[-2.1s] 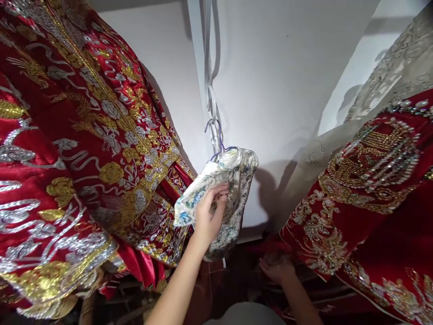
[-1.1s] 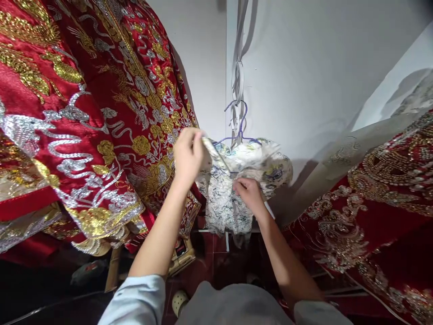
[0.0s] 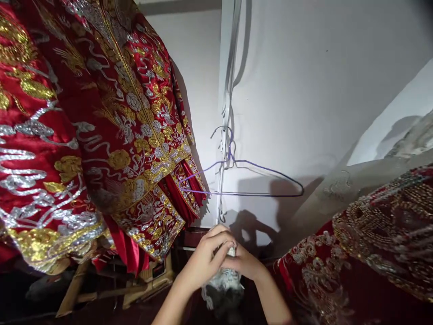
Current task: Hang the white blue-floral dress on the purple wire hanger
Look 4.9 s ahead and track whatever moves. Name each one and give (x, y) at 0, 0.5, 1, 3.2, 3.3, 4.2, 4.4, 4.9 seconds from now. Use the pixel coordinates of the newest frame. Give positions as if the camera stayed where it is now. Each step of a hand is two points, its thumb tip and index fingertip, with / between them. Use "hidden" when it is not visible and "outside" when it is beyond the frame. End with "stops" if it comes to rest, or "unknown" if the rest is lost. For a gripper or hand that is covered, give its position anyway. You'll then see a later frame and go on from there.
white blue-floral dress: (225, 278) (205, 276) (205, 235) (202, 265) (199, 254) (192, 222) (198, 217) (202, 219)
purple wire hanger: (238, 177) (238, 177) (238, 177) (187, 182) (192, 181) (219, 171) stops
left hand: (231, 243)/(234, 252) (175, 257)/(165, 264) (161, 215)/(156, 226) (206, 170)/(208, 172) unknown
right hand: (214, 265)/(210, 248) (230, 242)/(228, 238) (230, 198)/(231, 201) outside/(209, 307) outside/(220, 292) (207, 251)/(207, 258) (207, 248)/(207, 256) (210, 256)/(214, 263)

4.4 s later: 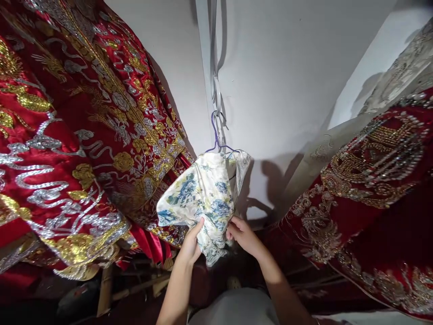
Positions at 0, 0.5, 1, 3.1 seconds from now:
white blue-floral dress: (208, 200) (212, 201) (215, 198) (238, 231)
left hand: (206, 217)/(209, 211) (204, 216)/(214, 210) (215, 226)/(204, 215) (231, 205)/(236, 202)
right hand: (223, 222)/(224, 230) (227, 227)/(231, 233) (224, 228)/(227, 236) (231, 221)/(229, 214)

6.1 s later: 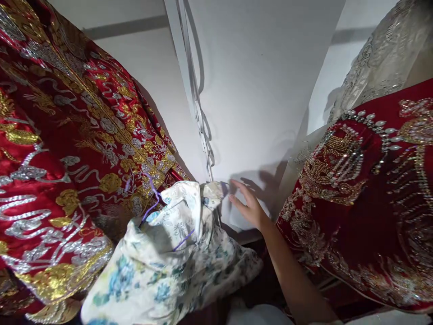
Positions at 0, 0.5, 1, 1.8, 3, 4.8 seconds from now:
white blue-floral dress: hidden (217, 241) (211, 231) (198, 225) (209, 208) (217, 247)
purple wire hanger: hidden (225, 168) (206, 168) stops
right hand: (233, 198)/(227, 189) (283, 179)/(277, 183) (275, 195)/(268, 200) (219, 230)/(222, 239) (210, 185)/(207, 195) (229, 198)/(227, 197)

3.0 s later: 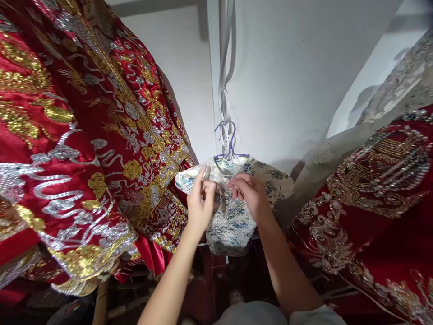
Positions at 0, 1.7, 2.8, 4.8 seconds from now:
white blue-floral dress: (230, 203) (233, 242) (230, 214) (252, 227)
left hand: (215, 188)/(213, 174) (209, 247)/(204, 252) (201, 184)/(203, 187) unknown
right hand: (233, 179)/(229, 189) (247, 194)/(244, 193) (241, 192)/(243, 201) (291, 317)/(259, 272)

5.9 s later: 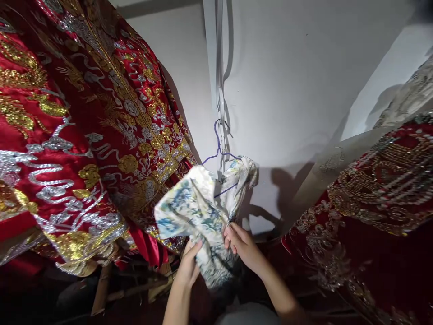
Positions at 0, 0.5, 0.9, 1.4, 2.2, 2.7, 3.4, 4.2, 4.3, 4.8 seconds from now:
white blue-floral dress: (206, 217) (212, 210) (214, 203) (226, 200) (213, 205) (217, 196) (234, 248) (206, 216) (210, 213) (219, 204)
left hand: (195, 239)/(202, 232) (191, 227)/(192, 226) (222, 239)/(220, 232) (230, 235)/(228, 243) (220, 174)/(223, 173) (169, 187)/(171, 195) (232, 229)/(235, 223) (176, 196)/(179, 196) (182, 185)/(183, 189) (187, 168)/(188, 169)
right hand: (227, 227)/(226, 239) (219, 230)/(222, 244) (224, 239)/(225, 251) (232, 205)/(230, 215) (224, 174)/(222, 184) (222, 212)/(222, 220) (230, 240)/(228, 236) (244, 192)/(253, 196) (241, 192)/(251, 198) (265, 179)/(269, 170)

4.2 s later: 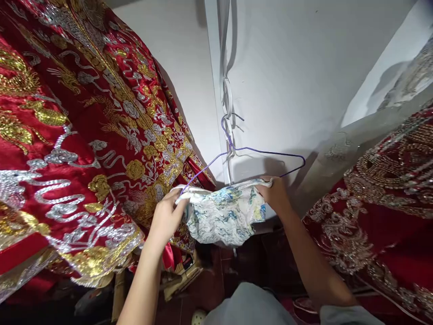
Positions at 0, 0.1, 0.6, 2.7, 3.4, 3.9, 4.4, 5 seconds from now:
white blue-floral dress: (222, 215) (226, 211) (234, 202) (204, 253) (233, 214) (225, 213) (221, 206) (225, 207)
purple wire hanger: (237, 166) (237, 166) (234, 157) hidden (238, 142) (238, 156) stops
left hand: (189, 197)/(191, 197) (194, 186)/(195, 190) (198, 167)/(198, 168) unknown
right hand: (257, 186)/(267, 190) (255, 187)/(265, 192) (278, 171)/(280, 162) (277, 202)/(272, 210) (302, 168)/(295, 171) (297, 193)/(293, 190) (241, 220)/(249, 235) (241, 222)/(247, 235)

